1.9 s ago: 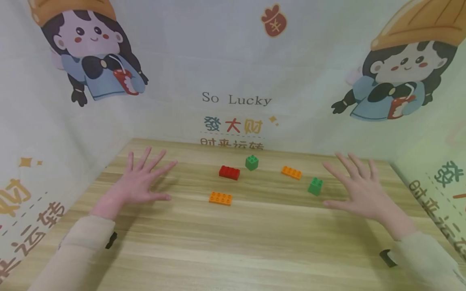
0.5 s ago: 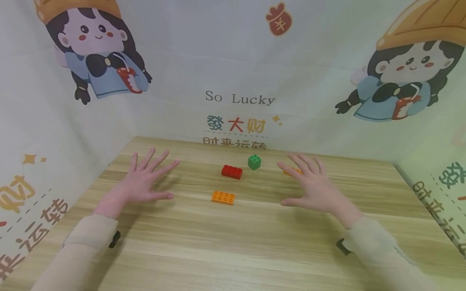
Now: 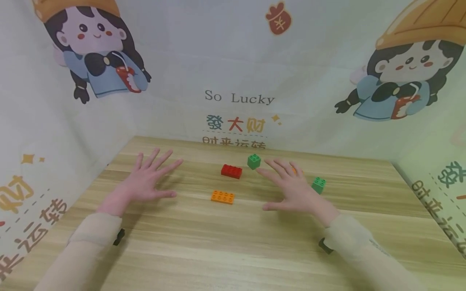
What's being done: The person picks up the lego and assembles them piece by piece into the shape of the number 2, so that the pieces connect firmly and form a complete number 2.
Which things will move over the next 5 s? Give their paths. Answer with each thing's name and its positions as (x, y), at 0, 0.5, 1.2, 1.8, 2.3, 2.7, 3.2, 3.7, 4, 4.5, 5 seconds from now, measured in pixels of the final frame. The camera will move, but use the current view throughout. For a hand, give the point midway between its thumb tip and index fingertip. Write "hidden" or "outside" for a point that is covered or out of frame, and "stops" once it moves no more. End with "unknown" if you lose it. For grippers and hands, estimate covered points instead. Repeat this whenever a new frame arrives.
flat orange lego plate: (223, 197) (223, 197) (223, 197) (223, 197) (222, 197) (225, 198) (238, 199) (248, 200) (253, 202) (260, 207) (261, 210)
left hand: (178, 175) (184, 172) (189, 170) (193, 169) (196, 168) (199, 168) (210, 164) (219, 163) (225, 162) (233, 159) (239, 154)
right hand: (253, 185) (241, 188) (231, 194) (224, 195) (222, 195) (224, 194) (236, 194) (246, 196) (253, 198) (259, 203) (261, 205)

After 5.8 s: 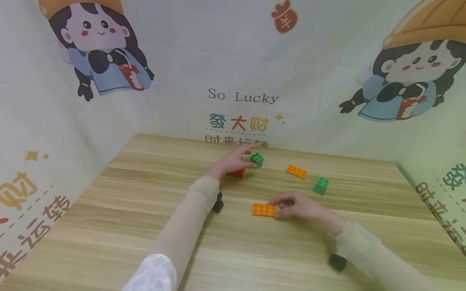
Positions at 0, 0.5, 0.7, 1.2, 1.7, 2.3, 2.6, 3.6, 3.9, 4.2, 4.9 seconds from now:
green square lego brick: (257, 160) (257, 160) (256, 162) (257, 166) (257, 168) (258, 170) (256, 172) (251, 184) (253, 190) (252, 194) (253, 200)
left hand: (251, 155) (255, 158) (254, 160) (252, 163) (252, 164) (253, 164) (251, 166) (246, 179) (247, 185) (248, 187) (248, 194)

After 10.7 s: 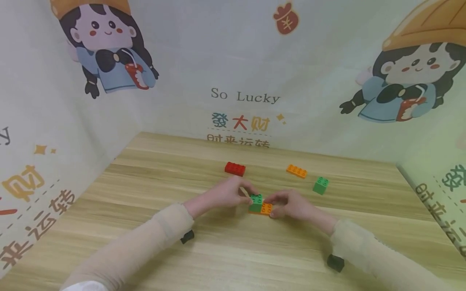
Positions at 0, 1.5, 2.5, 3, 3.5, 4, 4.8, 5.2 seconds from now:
left hand: (249, 196) (249, 196) (249, 195) (249, 195) (249, 194) (240, 178) (232, 159) (230, 159)

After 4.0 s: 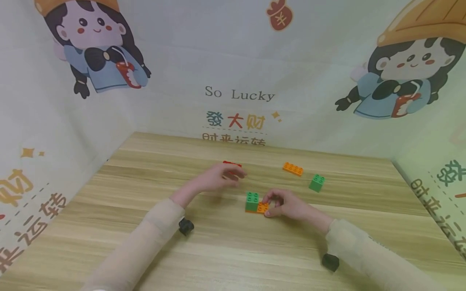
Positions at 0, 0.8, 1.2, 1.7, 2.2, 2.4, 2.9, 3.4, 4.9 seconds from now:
red rectangular lego brick: (232, 165) (232, 165) (232, 165) (231, 168) (233, 169) (232, 169) (233, 168) (235, 170) (249, 180)
left hand: (236, 177) (228, 158) (226, 158) (226, 162) (227, 167) (226, 167) (227, 165) (229, 168) (241, 178)

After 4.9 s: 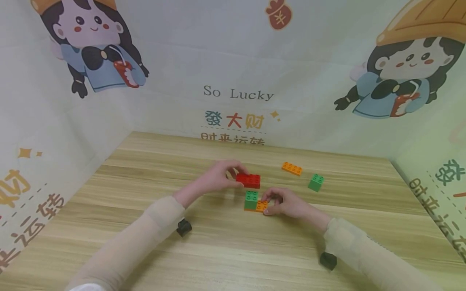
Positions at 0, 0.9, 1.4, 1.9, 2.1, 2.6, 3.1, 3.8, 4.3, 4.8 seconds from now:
red rectangular lego brick: (248, 180) (253, 187) (255, 191) (257, 192) stops
left hand: (240, 178) (244, 184) (245, 188) stops

